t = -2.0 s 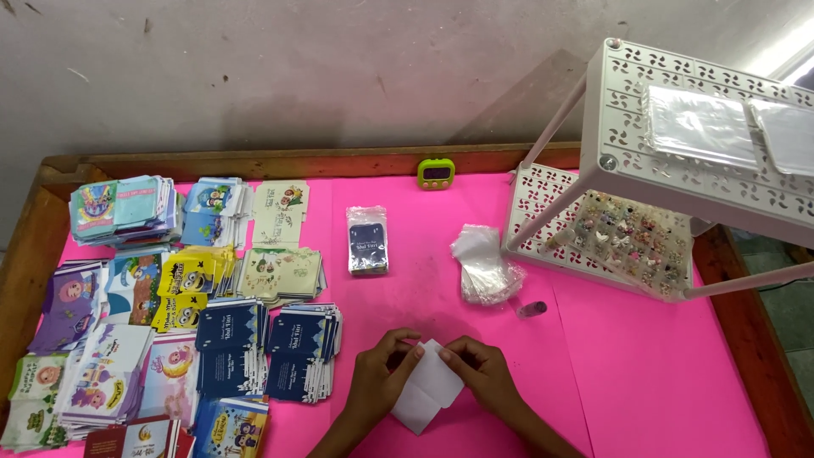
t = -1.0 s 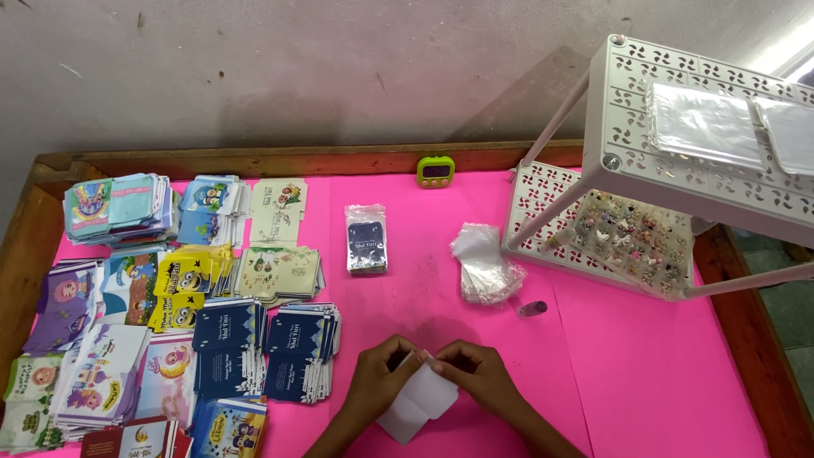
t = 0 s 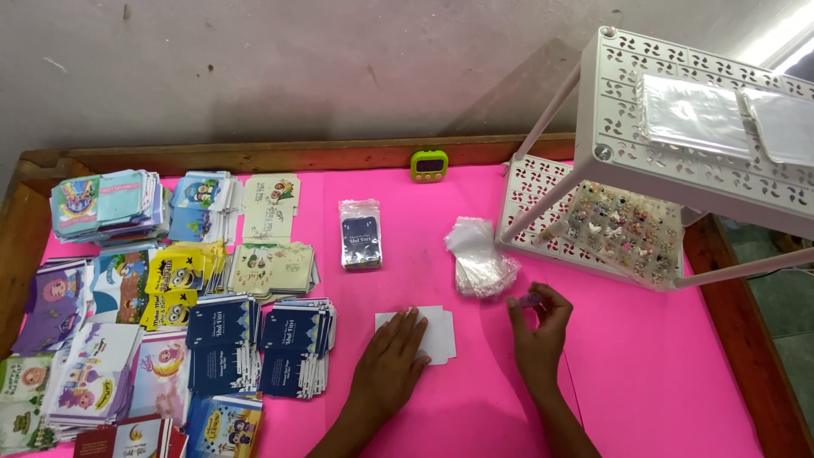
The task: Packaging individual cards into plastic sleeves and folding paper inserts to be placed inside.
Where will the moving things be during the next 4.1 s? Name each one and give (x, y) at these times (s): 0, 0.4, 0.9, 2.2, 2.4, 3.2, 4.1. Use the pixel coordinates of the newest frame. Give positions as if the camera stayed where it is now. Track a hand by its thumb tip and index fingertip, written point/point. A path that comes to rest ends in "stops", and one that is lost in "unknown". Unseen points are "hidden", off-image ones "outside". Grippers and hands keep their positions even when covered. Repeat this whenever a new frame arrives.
small purple tube: (525, 300) (481, 328) (458, 354) (440, 326) (435, 320) (450, 367) (435, 320)
left hand: (427, 357)/(423, 320) (405, 365)/(429, 331) (417, 356)/(427, 332) (414, 356)/(421, 337) (416, 356)/(421, 336) (418, 358)/(415, 325) (416, 357)/(415, 324)
right hand: (512, 301)/(538, 288) (471, 327)/(466, 314) (445, 353)/(451, 346) (429, 327)/(433, 322) (423, 319)/(427, 314) (434, 369)/(437, 362) (422, 322)/(426, 316)

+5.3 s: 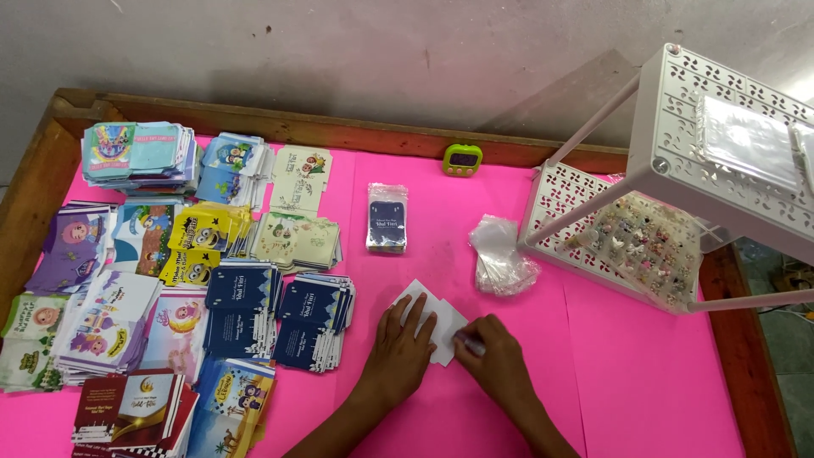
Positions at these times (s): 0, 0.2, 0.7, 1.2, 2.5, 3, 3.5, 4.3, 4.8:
small purple tube: (471, 343) (459, 357) (454, 312) (449, 305) (472, 338) (460, 317) (465, 323) (459, 366) (451, 313)
right hand: (456, 345)/(464, 339) (447, 358)/(453, 353) (442, 312)/(448, 308) (435, 305)/(442, 301) (459, 340)/(463, 333) (446, 318)/(452, 313) (451, 324)/(458, 321) (445, 369)/(449, 361) (439, 311)/(443, 305)

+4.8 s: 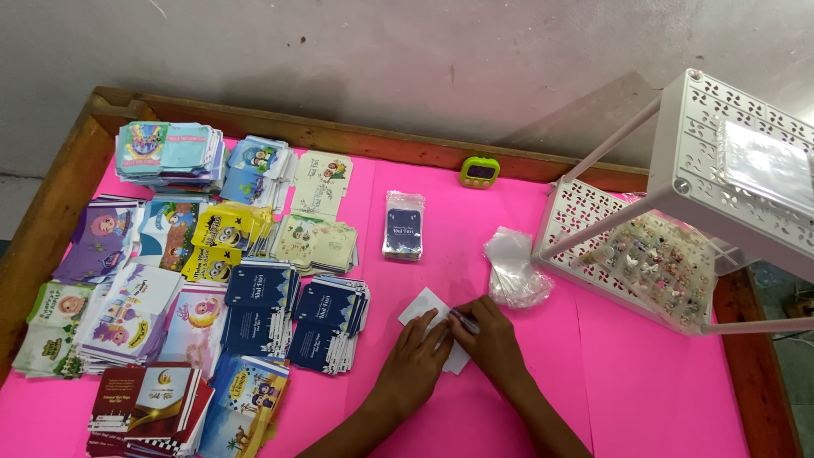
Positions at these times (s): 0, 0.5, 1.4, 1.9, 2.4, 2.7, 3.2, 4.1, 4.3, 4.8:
small purple tube: (464, 322) (460, 314) (481, 357) (472, 324) (461, 314) (483, 337) (486, 345) (465, 324) (457, 313) (480, 352)
left hand: (433, 354)/(455, 327) (432, 355)/(455, 327) (432, 352)/(451, 333) (430, 354)/(452, 332) (433, 354)/(453, 327) (433, 355)/(451, 333) (432, 355)/(451, 332) (444, 353)/(440, 312) (444, 352)/(441, 311) (445, 353)/(446, 315)
right hand: (453, 319)/(457, 314) (447, 314)/(452, 310) (468, 355)/(472, 347) (459, 321)/(462, 314) (448, 314)/(452, 307) (468, 337)/(474, 329) (473, 345)/(481, 340) (454, 324)/(461, 319) (446, 313)/(452, 309) (468, 350)/(475, 344)

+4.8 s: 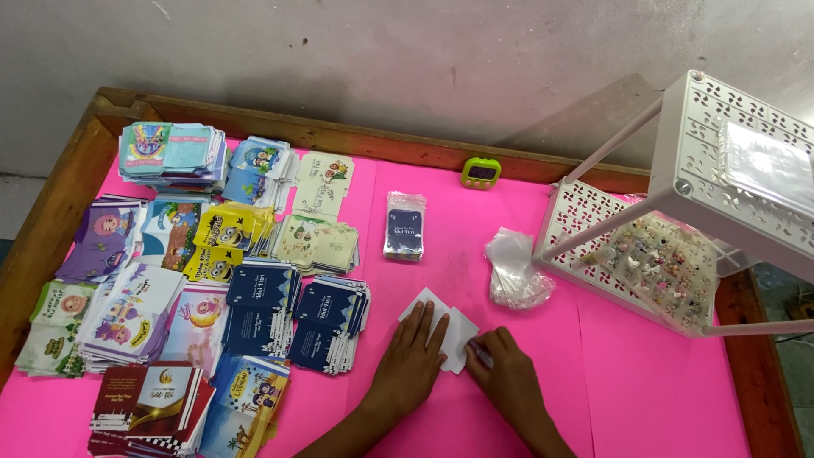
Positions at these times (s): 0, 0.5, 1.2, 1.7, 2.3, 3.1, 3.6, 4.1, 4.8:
white paper envelope blank: (440, 329) (441, 330) (440, 330) (437, 329) (440, 330) (448, 339) (448, 336) (460, 322) (453, 320)
small purple tube: (481, 354) (480, 368) (472, 327) (466, 320) (482, 358) (546, 325) (558, 323) stops
left hand: (445, 354)/(447, 316) (444, 355)/(443, 316) (444, 356)/(447, 321) (442, 354)/(448, 318) (444, 355)/(446, 323) (432, 369)/(462, 343) (464, 388)/(471, 359) (455, 354)/(457, 354) (451, 352)/(455, 349)
right hand: (468, 352)/(475, 346) (466, 368)/(471, 360) (460, 330)/(466, 322) (452, 322)/(457, 316) (468, 357)/(478, 354) (526, 322)/(530, 307) (542, 320)/(574, 309) (473, 361)/(486, 338) (466, 360)/(469, 351)

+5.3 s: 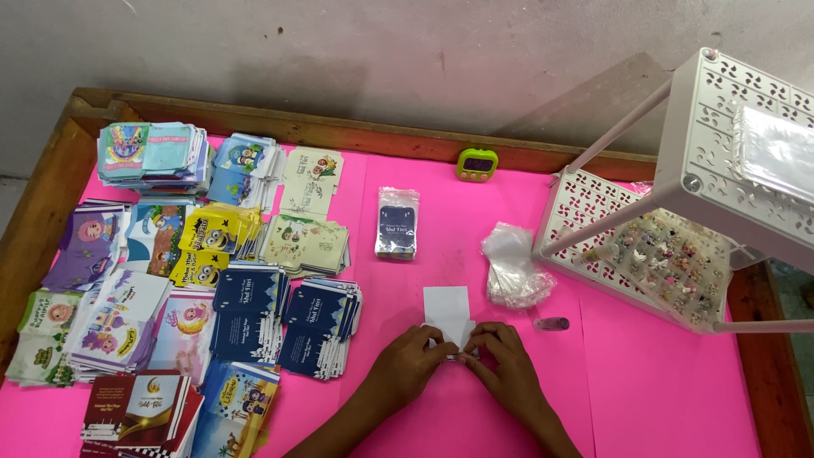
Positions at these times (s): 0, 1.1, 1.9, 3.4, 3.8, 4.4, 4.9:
left hand: (440, 353)/(454, 350) (428, 356)/(452, 349) (425, 360)/(445, 346) (430, 363)/(444, 323) (431, 366)/(444, 323) (435, 361)/(446, 324) (451, 360)/(442, 328)
right hand: (461, 358)/(466, 351) (445, 363)/(457, 382) (453, 364)/(463, 377) (465, 359)/(481, 377) (450, 360)/(461, 377) (461, 344)/(473, 351) (457, 349)/(479, 336)

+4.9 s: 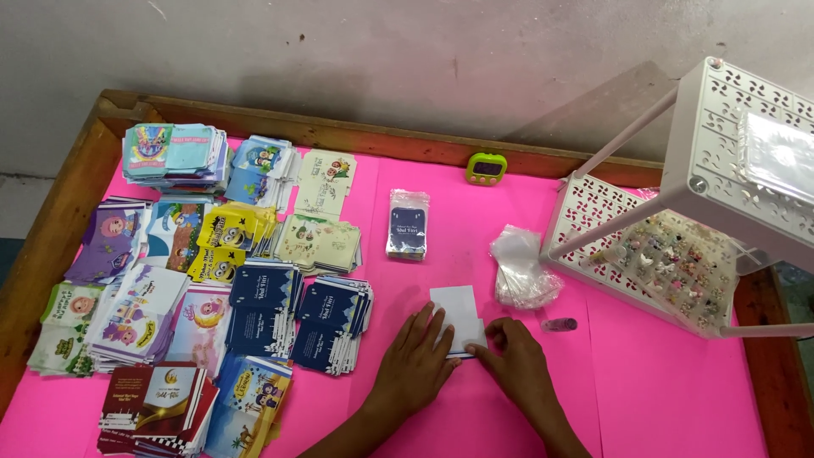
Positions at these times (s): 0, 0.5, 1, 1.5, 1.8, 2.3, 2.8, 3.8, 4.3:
white paper envelope blank: (457, 322) (451, 327) (449, 335) (449, 342) stops
left hand: (460, 359)/(451, 327) (471, 374)/(458, 358) (471, 377)/(464, 363) (465, 359)/(463, 320) (466, 359)/(463, 326) (466, 354)/(471, 328) (464, 357)/(462, 328) stops
right hand: (466, 349)/(487, 337) (480, 333)/(488, 313) (473, 333)/(472, 313) (475, 336)/(472, 320) (487, 341)/(480, 316) (497, 361)/(484, 337) (469, 324)/(476, 350) (473, 321)/(479, 347) (493, 339)/(496, 364)

